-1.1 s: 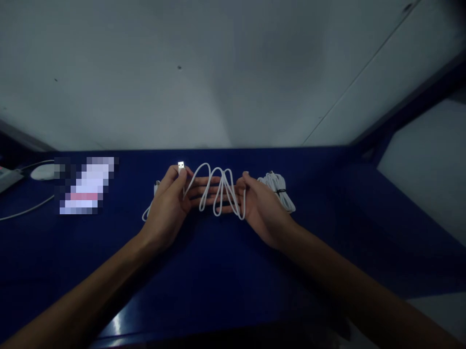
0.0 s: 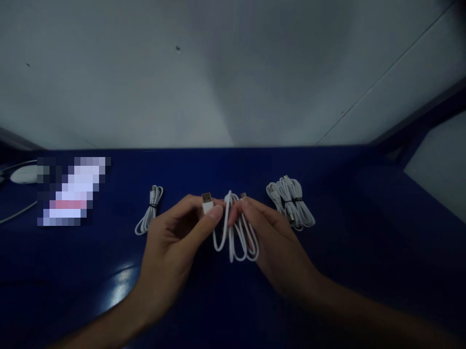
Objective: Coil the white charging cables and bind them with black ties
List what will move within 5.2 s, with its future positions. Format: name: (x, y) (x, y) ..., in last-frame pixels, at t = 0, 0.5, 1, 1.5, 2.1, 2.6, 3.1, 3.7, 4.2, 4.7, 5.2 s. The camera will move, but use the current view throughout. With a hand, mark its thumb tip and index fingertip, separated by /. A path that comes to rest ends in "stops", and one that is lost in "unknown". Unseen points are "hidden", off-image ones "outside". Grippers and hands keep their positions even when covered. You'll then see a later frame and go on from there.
white USB charging cable: (234, 227) (236, 234) (241, 230) (247, 225) (233, 226) (238, 226) (245, 230) (247, 242) stops
left hand: (222, 208)/(222, 217) (236, 221)/(223, 259) (231, 216)/(237, 242) (229, 207)/(235, 246) (221, 203)/(232, 220) (234, 213)/(236, 241) (234, 215)/(238, 244) (239, 217)/(238, 250) (235, 216)/(234, 252) stops
right hand: (240, 196)/(233, 229) (245, 192)/(250, 237) (243, 198)/(243, 232) (250, 196)/(239, 237) (241, 198)/(234, 224) (244, 200)/(242, 241) (250, 204)/(240, 238) (250, 205)/(238, 238) (252, 204)/(240, 238) (252, 204)/(238, 240) (248, 206)/(236, 239)

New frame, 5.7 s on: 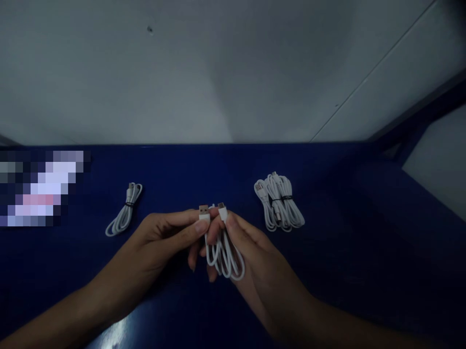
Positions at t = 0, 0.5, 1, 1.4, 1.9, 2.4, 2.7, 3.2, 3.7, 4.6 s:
white USB charging cable: (223, 247) (224, 247) (224, 247) (224, 247) (224, 247) (224, 247) (225, 247) (224, 244) (229, 229) (223, 240)
left hand: (208, 219)/(202, 260) (211, 218)/(203, 261) (207, 221)/(201, 262) (207, 218)/(200, 262) (206, 219)/(199, 261) (206, 220)/(201, 261) (207, 219)/(200, 262) (208, 212)/(200, 259) (205, 210)/(213, 228) (216, 231)/(203, 239)
right hand: (223, 207)/(208, 245) (225, 205)/(209, 243) (224, 206)/(208, 243) (222, 207)/(208, 245) (222, 206)/(208, 244) (221, 206)/(208, 243) (221, 205)/(209, 243) (227, 202)/(211, 239) (231, 203)/(223, 232) (209, 226)/(225, 260)

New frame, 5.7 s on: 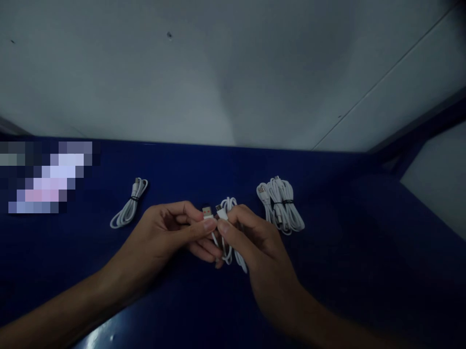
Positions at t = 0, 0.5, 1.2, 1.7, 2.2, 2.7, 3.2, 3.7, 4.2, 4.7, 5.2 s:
right hand: (216, 220)/(228, 253) (223, 219)/(223, 252) (223, 218)/(219, 247) (222, 218)/(220, 248) (223, 217)/(220, 247) (222, 218)/(217, 248) (222, 216)/(217, 248) (221, 218)/(215, 248) (221, 218)/(216, 248) (221, 218)/(215, 248) (220, 215)/(213, 245)

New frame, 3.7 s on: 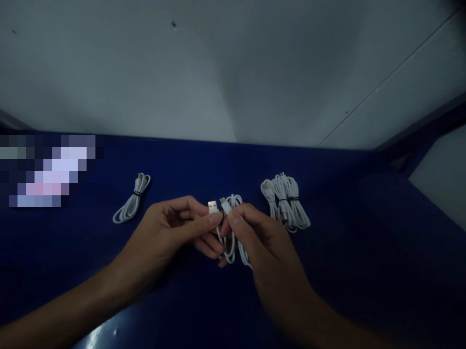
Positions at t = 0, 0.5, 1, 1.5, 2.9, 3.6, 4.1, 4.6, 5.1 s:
white USB charging cable: (232, 231) (231, 230) (231, 230) (231, 230) (229, 227) (227, 222) (226, 221) (221, 223) (221, 220)
left hand: (224, 218)/(220, 228) (223, 218)/(219, 228) (223, 218)/(218, 228) (223, 218)/(218, 224) (220, 213)/(216, 217) (214, 204)/(231, 200) (211, 204)/(225, 193) (205, 197)/(218, 196) (209, 201)/(210, 187)
right hand: (226, 214)/(220, 243) (226, 214)/(221, 243) (225, 213)/(220, 244) (225, 211)/(217, 240) (229, 210)/(221, 235) (242, 195)/(226, 233) (239, 197)/(221, 235) (240, 196)/(231, 232) (246, 191)/(229, 210)

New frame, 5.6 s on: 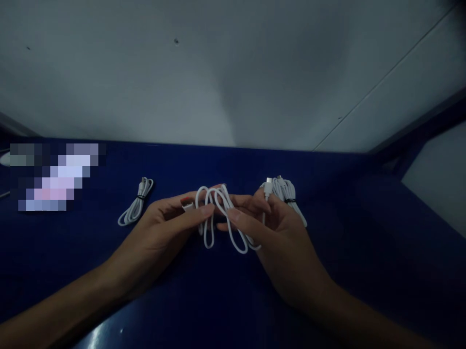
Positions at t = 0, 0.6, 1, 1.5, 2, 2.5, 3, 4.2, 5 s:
white USB charging cable: (224, 217) (225, 210) (222, 208) (223, 218) (211, 202) (209, 200) (207, 209) (215, 204) (222, 206)
left hand: (213, 205)/(225, 190) (204, 189)/(225, 189) (196, 183)/(216, 183) (216, 206)/(224, 213) (199, 187)/(209, 195) (188, 185)/(194, 191) (191, 186)/(201, 200) (192, 184)/(204, 192) (199, 193)/(220, 195)
right hand: (228, 210)/(246, 216) (238, 193)/(251, 218) (241, 194)/(252, 214) (229, 202)/(228, 190) (246, 187)/(227, 199) (265, 176)/(253, 197) (234, 194)/(218, 202) (255, 181)/(236, 187) (261, 175)/(244, 177)

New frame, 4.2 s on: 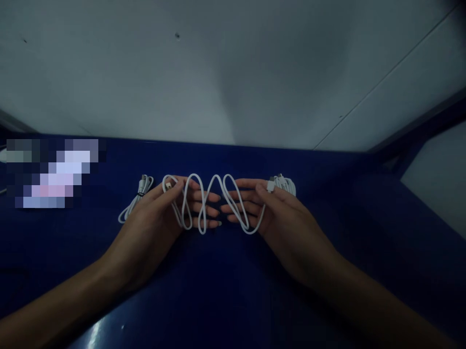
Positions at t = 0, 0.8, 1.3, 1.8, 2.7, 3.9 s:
white USB charging cable: (214, 202) (222, 203) (223, 204) (225, 203) (224, 201) (213, 200)
left hand: (192, 181)/(204, 189) (198, 191)/(219, 192) (205, 194)/(219, 200) (208, 195)/(225, 190) (200, 189)/(216, 179) (181, 187)/(199, 175)
right hand: (254, 179)/(235, 185) (261, 173)/(243, 174) (265, 171)/(246, 172) (257, 175)/(243, 176) (258, 175)/(240, 172) (260, 172)/(239, 170)

